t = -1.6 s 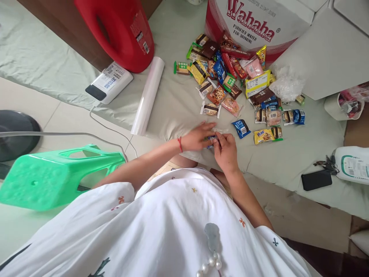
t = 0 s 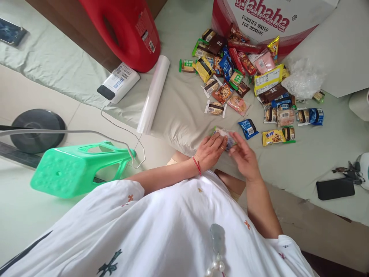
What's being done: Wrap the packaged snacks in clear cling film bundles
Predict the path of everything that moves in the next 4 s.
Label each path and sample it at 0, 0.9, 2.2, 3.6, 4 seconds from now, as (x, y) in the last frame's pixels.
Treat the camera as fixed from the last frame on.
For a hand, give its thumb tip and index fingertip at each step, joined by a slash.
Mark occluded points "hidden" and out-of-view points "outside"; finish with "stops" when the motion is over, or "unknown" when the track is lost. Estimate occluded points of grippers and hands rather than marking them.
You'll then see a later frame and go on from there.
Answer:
film-wrapped blue and green snack bundle: (225, 139) (219, 139) (228, 144) outside outside
left hand: (221, 148)/(229, 139) (210, 157)/(218, 145) (232, 147)/(223, 136) (196, 144)/(190, 135) (165, 134)/(169, 130)
right hand: (235, 148)/(237, 130) (215, 152)/(224, 133) (229, 145)/(228, 136) outside (297, 147)/(293, 149)

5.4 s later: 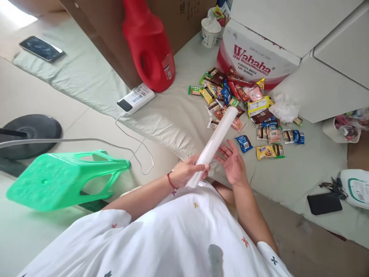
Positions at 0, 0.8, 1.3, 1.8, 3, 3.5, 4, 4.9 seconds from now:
cling film roll: (213, 145) (222, 148) (225, 145) (221, 144) (216, 146) (203, 138) (199, 144) (186, 142)
clear cling film sheet: hidden hidden hidden hidden hidden (216, 147) (219, 152) (223, 157)
left hand: (211, 166)/(207, 165) (208, 153)/(212, 168) (214, 159)/(206, 165) (212, 156)/(206, 163) (207, 151)/(216, 159) (203, 133)/(211, 140) (202, 141)/(206, 141) (198, 142)/(189, 136)
right hand: (231, 151)/(226, 142) (241, 140)/(231, 139) (244, 132)/(244, 137) (236, 135)/(236, 138) (227, 132)/(223, 141) (243, 125)/(240, 135) unknown

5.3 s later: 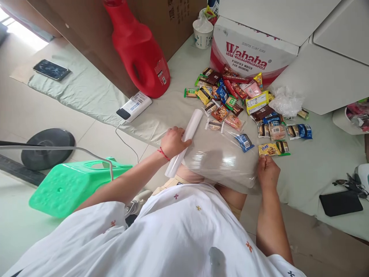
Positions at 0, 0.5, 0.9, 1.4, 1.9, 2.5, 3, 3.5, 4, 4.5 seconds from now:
cling film roll: (184, 143) (189, 145) (190, 147) (191, 145) (185, 146) (186, 145) (186, 146) (186, 145) (182, 140) (164, 128)
yellow and brown snack packet pair: (259, 105) (259, 105) (253, 106) (260, 96) (224, 147) (221, 144) (221, 141) (221, 141) (220, 134) (220, 135)
clear cling film sheet: (222, 157) (224, 156) (203, 159) (203, 159) (203, 159) (203, 159) (203, 159) (203, 159) (205, 158) (207, 157)
small crumpled plastic film wad: hidden hidden hidden hidden (231, 170) (220, 164) (219, 163) (248, 139) (283, 111) (283, 111)
left hand: (190, 140)/(185, 134) (198, 142)/(201, 135) (199, 140)/(201, 129) (200, 141)/(197, 123) (194, 141)/(189, 130) (193, 140)/(188, 129) (193, 140)/(188, 129) (195, 137)/(188, 131) (190, 130)/(185, 129) (169, 119)/(162, 119)
right hand: (262, 157)/(259, 162) (274, 151)/(272, 154) (260, 108)/(250, 99) (261, 109)/(264, 97) (228, 140)/(228, 140) (226, 138)/(229, 140) (225, 161)/(229, 157) unknown

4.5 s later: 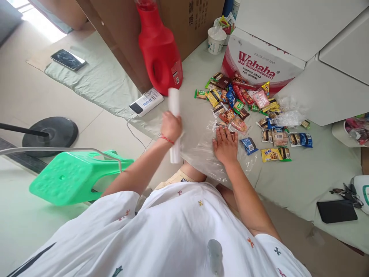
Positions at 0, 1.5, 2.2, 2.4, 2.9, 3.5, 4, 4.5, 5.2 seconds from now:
yellow and brown snack packet pair: (227, 136) (223, 148) (226, 147) (227, 148) (228, 148) (224, 149) (225, 143) (225, 148) (224, 148)
clear cling film sheet: (214, 156) (221, 163) (231, 164) (228, 165) (235, 164) (225, 157) (219, 155) (226, 162) (225, 169)
right hand: (215, 140)/(217, 128) (225, 141)/(232, 141) (235, 136)/(231, 138) (240, 143)/(233, 143) (259, 155)/(257, 160) (229, 141)/(231, 146) (212, 159)/(211, 149) (237, 168)/(240, 160) (230, 184)/(239, 172)

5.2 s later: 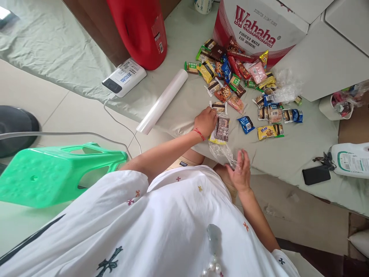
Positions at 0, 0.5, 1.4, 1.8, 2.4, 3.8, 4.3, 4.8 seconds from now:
yellow and brown snack packet pair: (220, 129) (219, 130) (217, 129) (217, 130) (217, 131) (245, 131) (270, 147) (354, 96)
clear cling film sheet: (222, 149) (217, 151) (217, 133) (217, 132) (216, 137) (234, 135) (255, 153) (353, 97)
left hand: (216, 116)/(216, 117) (218, 119)/(221, 118) (220, 121)/(215, 115) (221, 125)/(216, 117) (218, 134)/(219, 130) (234, 134)/(233, 129) (244, 146)/(236, 141) (201, 136)/(197, 135)
right hand: (228, 164)/(236, 151) (223, 147)/(216, 145) (225, 130)/(219, 124) (224, 116)/(224, 117) (222, 133)/(215, 125) (237, 136)/(235, 131) (263, 153)/(262, 152) (362, 97)/(359, 108)

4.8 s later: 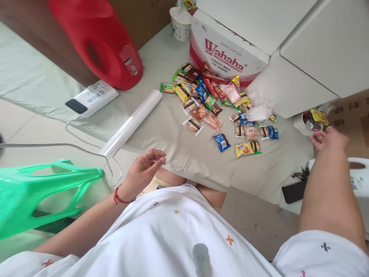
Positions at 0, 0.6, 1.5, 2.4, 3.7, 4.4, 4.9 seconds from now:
cling film roll: (131, 124) (135, 117) (190, 153) (183, 149) (189, 152) (180, 151) (183, 152)
yellow and brown snack packet pair: (318, 119) (314, 119) (303, 121) stops
left hand: (167, 160)/(165, 157) (141, 120)/(133, 123) (185, 158)/(193, 161) (180, 157)/(179, 145) (191, 157)/(192, 151) (189, 151)/(190, 150) (186, 158)/(191, 152)
right hand: (324, 120)/(323, 129) (242, 160)/(243, 160) (190, 150)/(191, 141) (213, 133)/(212, 145) (225, 135)/(218, 139) (189, 143)/(194, 151) (234, 146)/(233, 150)

